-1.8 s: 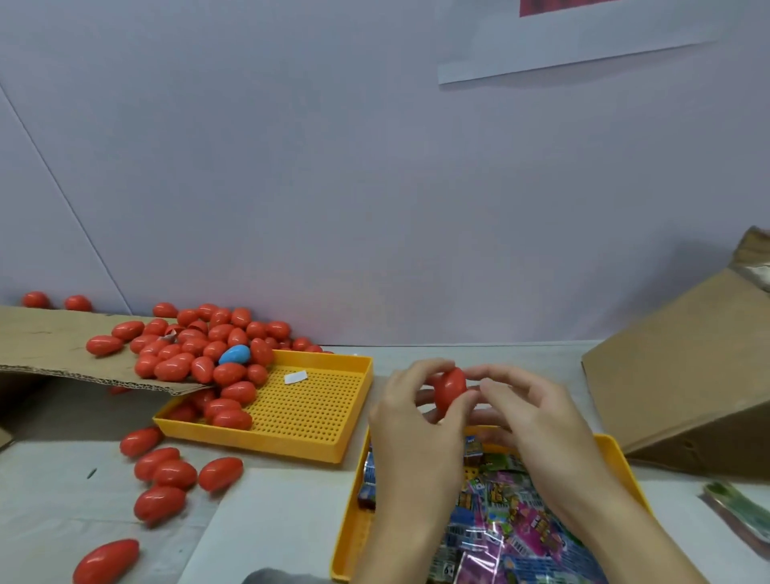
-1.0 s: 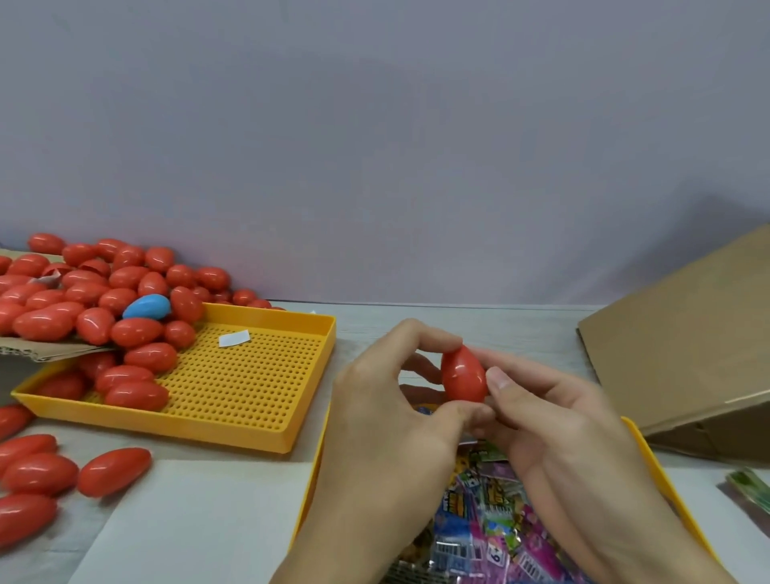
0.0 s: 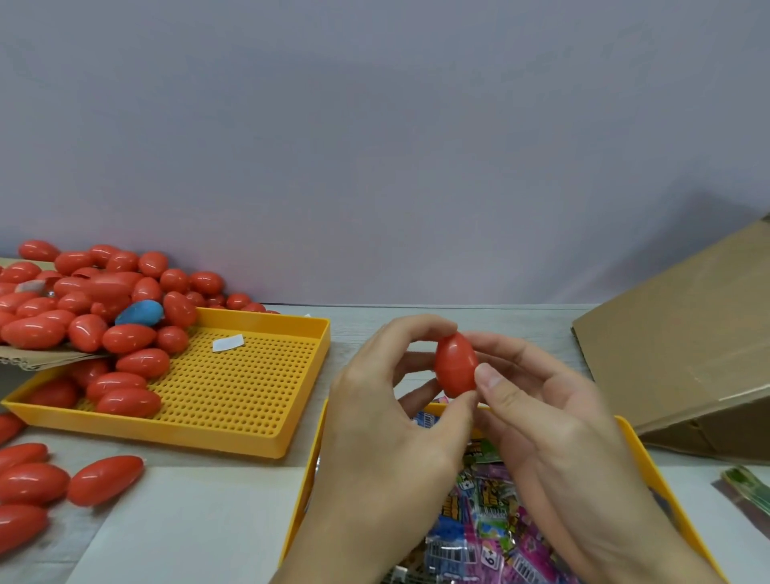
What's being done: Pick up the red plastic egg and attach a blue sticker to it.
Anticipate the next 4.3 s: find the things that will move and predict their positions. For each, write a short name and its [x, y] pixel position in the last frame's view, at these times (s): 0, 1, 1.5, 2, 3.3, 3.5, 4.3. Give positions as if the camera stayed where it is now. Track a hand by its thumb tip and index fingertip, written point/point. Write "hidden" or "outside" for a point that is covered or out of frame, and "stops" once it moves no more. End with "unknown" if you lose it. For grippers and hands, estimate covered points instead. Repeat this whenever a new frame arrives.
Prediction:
red plastic egg: [456, 364] [442, 360] [431, 364] [383, 369] [404, 385] [401, 389] [392, 390]
blue printed sticker sleeve: [449, 545] [449, 545] [449, 545] [449, 545] [470, 369] [461, 367] [427, 357]
left hand: [486, 393]/[479, 331] [457, 356]/[443, 332] [444, 363]/[441, 347] [380, 351]/[399, 342] [468, 368]/[460, 359] [463, 366]/[457, 372] [458, 350]/[430, 391]
right hand: [480, 376]/[458, 337] [471, 389]/[459, 340] [432, 402]/[441, 350] [457, 377]/[446, 367] [485, 341]/[455, 358] [487, 341]/[447, 360] [457, 367]/[439, 377]

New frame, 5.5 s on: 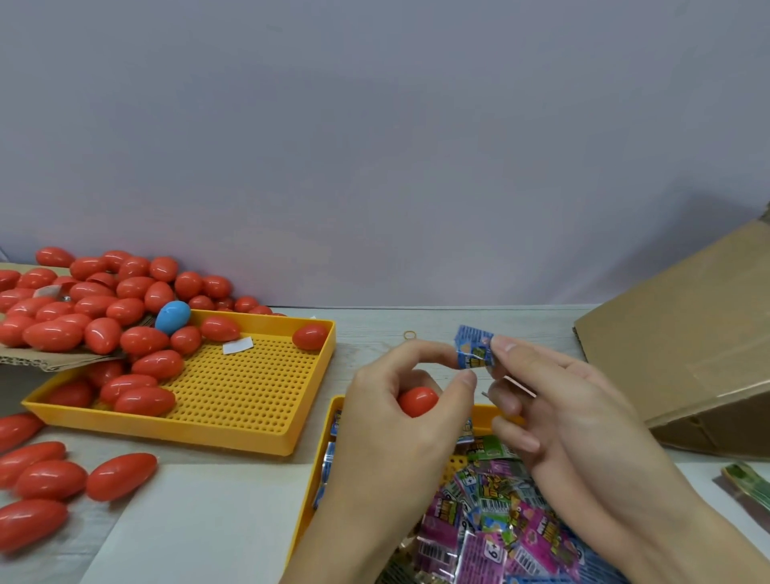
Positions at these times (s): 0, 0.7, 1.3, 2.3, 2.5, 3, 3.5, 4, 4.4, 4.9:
red plastic egg: [417, 401] [394, 383] [418, 400] [427, 404] [424, 403] [429, 406] [438, 394] [442, 365] [428, 370] [431, 373]
blue printed sticker sleeve: [474, 347] [469, 351] [462, 353] [448, 380] [447, 381] [461, 391] [504, 356] [494, 346] [482, 345] [472, 345]
left hand: [473, 365]/[477, 365] [485, 379]/[466, 369] [513, 377]/[460, 362] [457, 385]/[464, 328] [459, 387]/[450, 322] [454, 390]/[470, 343] [505, 387]/[466, 349] [451, 348]/[446, 341] [429, 335]/[449, 353] [425, 335]/[441, 359]
right hand: [490, 350]/[478, 367] [484, 355]/[482, 373] [480, 352]/[470, 382] [461, 354]/[447, 341] [456, 367]/[450, 367] [468, 357]/[456, 396] [522, 327]/[507, 365] [521, 327]/[500, 333] [511, 334]/[491, 340] [501, 333]/[483, 340]

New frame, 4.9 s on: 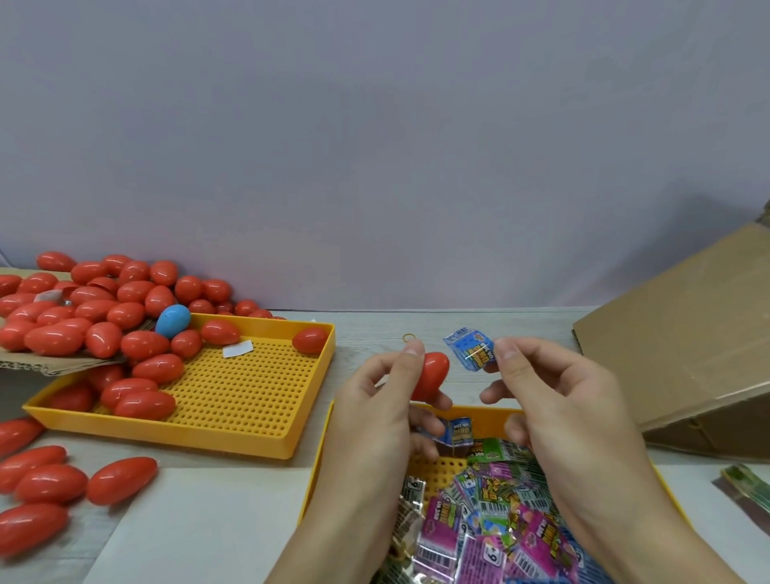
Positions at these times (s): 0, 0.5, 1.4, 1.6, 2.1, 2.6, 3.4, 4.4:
red plastic egg: [430, 376] [443, 382] [451, 367] [452, 368] [456, 375] [453, 378] [449, 370] [446, 373]
blue printed sticker sleeve: [470, 348] [456, 357] [475, 360] [475, 356] [482, 363] [472, 365] [464, 358] [448, 365]
left hand: [423, 339]/[440, 362] [441, 347]/[456, 361] [481, 377]/[467, 338] [487, 381]/[469, 338] [500, 393]/[482, 349] [494, 387]/[494, 352] [474, 374]/[468, 350] [468, 358]/[478, 387]
right hand: [499, 336]/[481, 343] [486, 351]/[464, 356] [486, 349]/[476, 349] [476, 357]/[475, 341] [493, 359]/[468, 350] [471, 362]/[466, 348] [430, 397]/[457, 355] [436, 408]/[431, 349]

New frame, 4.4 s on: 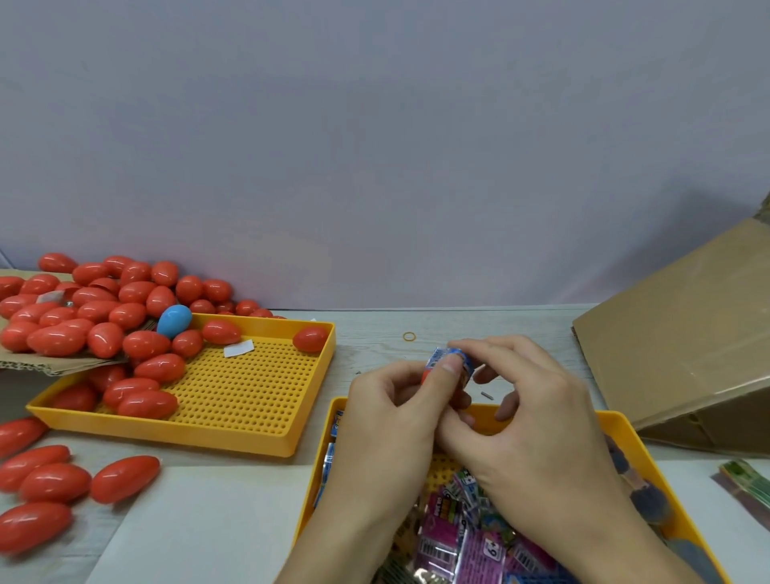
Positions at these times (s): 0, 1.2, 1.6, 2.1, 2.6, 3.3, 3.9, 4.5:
red plastic egg: [445, 370] [459, 378] [461, 378] [465, 382] [454, 379] [447, 387] [458, 360] [463, 361]
blue printed sticker sleeve: [448, 362] [462, 370] [464, 370] [468, 376] [449, 380] [447, 385] [458, 361] [463, 359]
left hand: [467, 355]/[477, 383] [459, 351]/[501, 378] [460, 354]/[494, 377] [463, 352]/[490, 399] [481, 360]/[484, 401] [484, 380]/[492, 382] [466, 366]/[455, 359] [446, 360]/[464, 366]
right hand: [436, 404]/[431, 346] [433, 404]/[432, 351] [429, 404]/[436, 342] [441, 400]/[437, 355] [438, 412]/[436, 352] [422, 413]/[428, 358] [445, 390]/[445, 324] [454, 383]/[449, 328]

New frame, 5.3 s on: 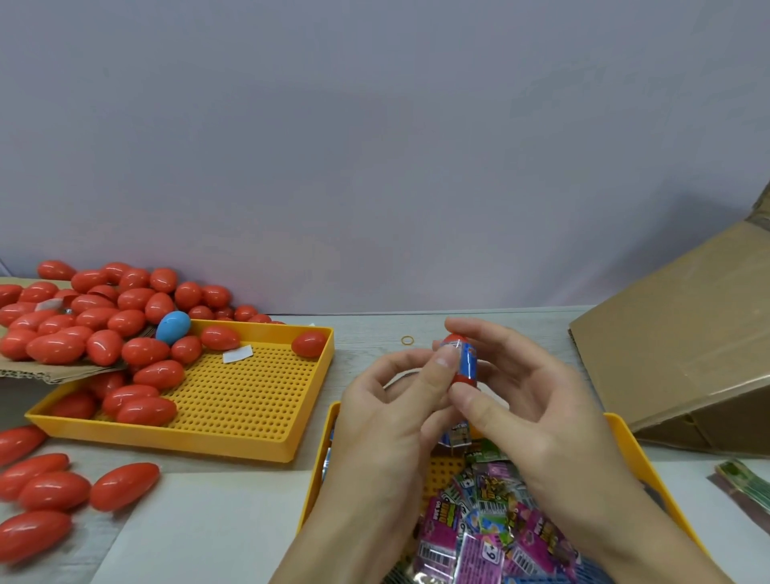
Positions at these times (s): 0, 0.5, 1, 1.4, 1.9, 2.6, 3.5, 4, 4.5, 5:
blue printed sticker sleeve: [461, 361] [462, 358] [469, 348] [470, 348] [466, 351] [467, 361] [463, 366] [458, 369] [459, 363] [460, 353]
left hand: [449, 351]/[445, 347] [445, 361]/[451, 357] [460, 360]/[461, 349] [452, 360]/[462, 346] [449, 360]/[464, 359] [442, 353]/[466, 354] [468, 348]/[493, 365] [452, 352]/[504, 371] [450, 362]/[486, 370] [447, 336]/[451, 367]
right hand: [443, 390]/[444, 329] [453, 388]/[448, 327] [471, 378]/[462, 321] [471, 381]/[463, 323] [463, 384]/[462, 326] [448, 385]/[459, 321] [437, 396]/[447, 325] [432, 404]/[439, 340] [430, 398]/[443, 333] [436, 370]/[441, 344]

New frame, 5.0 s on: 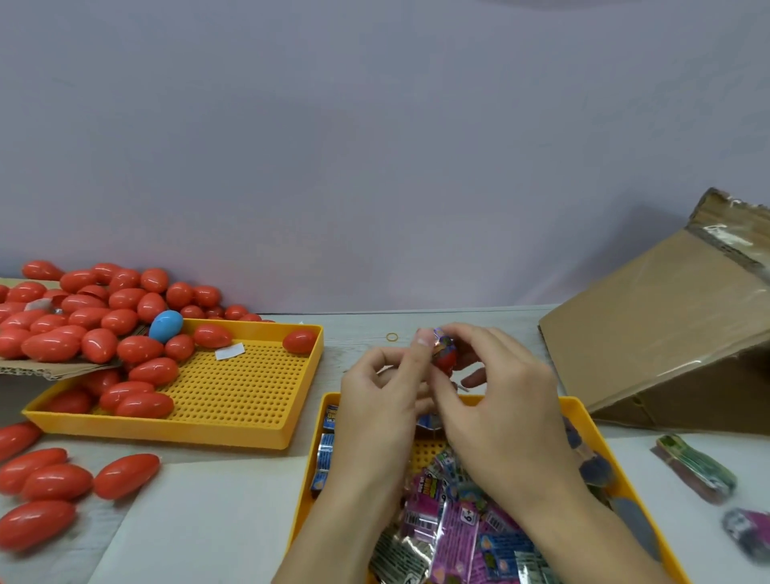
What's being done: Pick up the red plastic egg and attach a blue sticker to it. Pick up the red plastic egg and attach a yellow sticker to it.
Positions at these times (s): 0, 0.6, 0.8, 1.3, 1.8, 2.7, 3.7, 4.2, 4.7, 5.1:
red plastic egg: [444, 353] [682, 203] outside hidden hidden hidden hidden hidden hidden hidden
blue printed sticker sleeve: [443, 344] [683, 188] outside hidden hidden hidden hidden hidden hidden hidden
red plastic egg: [300, 341] [300, 341] [300, 341] [300, 341] [300, 341] [401, 345] [433, 358] [440, 356] [432, 364] [427, 372]
left hand: [432, 330]/[435, 358] [384, 332]/[423, 347] [384, 332]/[435, 348] [324, 327]/[352, 325] [305, 318]/[276, 342] [417, 355]/[397, 329] [442, 371]/[438, 355] [440, 368]/[451, 344] [435, 362]/[460, 357] [413, 372]/[437, 360]
right hand: [422, 361]/[426, 337] [679, 204]/[652, 196] [718, 211]/[664, 244] [460, 391]/[435, 401] [437, 406]/[419, 422] [434, 388]/[428, 366] [417, 388]/[435, 351] [436, 398]/[442, 343] [423, 392]/[431, 348] [423, 401]/[426, 354]

